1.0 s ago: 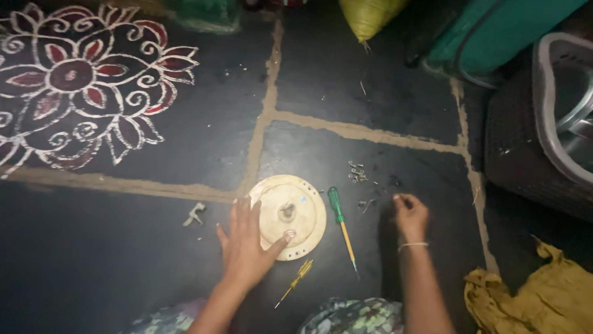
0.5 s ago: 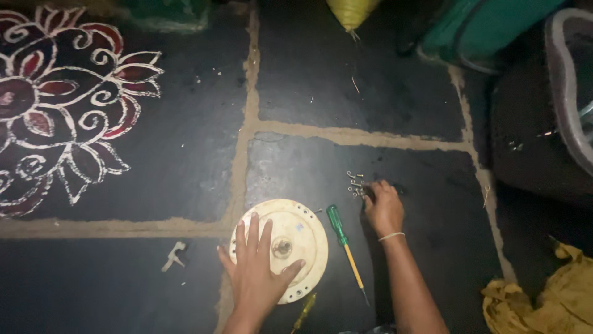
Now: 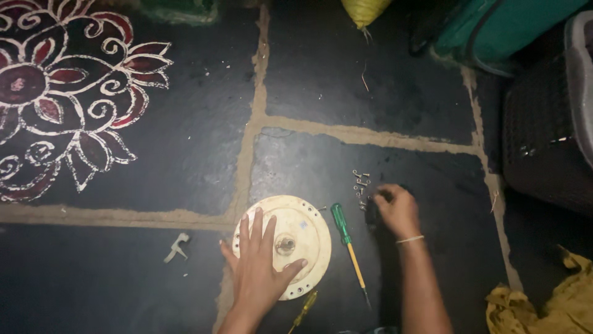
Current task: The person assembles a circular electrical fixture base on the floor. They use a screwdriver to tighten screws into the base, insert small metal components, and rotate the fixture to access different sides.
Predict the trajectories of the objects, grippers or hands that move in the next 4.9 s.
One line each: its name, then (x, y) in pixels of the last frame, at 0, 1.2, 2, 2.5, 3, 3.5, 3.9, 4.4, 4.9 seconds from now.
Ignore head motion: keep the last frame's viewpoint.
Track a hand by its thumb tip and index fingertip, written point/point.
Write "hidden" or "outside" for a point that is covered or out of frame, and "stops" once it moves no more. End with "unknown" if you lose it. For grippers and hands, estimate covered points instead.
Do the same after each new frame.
small metal screw: hidden (309, 258) (289, 250) (296, 248) (325, 215) (320, 215) stops
left hand: (305, 263)/(272, 214) (300, 270)/(295, 256) (278, 259)/(277, 252) (283, 265)/(283, 248) (302, 275)/(278, 218) (301, 277)/(292, 226) stops
right hand: (375, 196)/(379, 188) (319, 258)/(318, 254) (299, 259)/(294, 242) (302, 256)/(300, 245) (327, 222)/(328, 212) (320, 218)/(321, 212) (319, 221)/(319, 211) (317, 220)/(320, 213) (316, 219)/(324, 217)

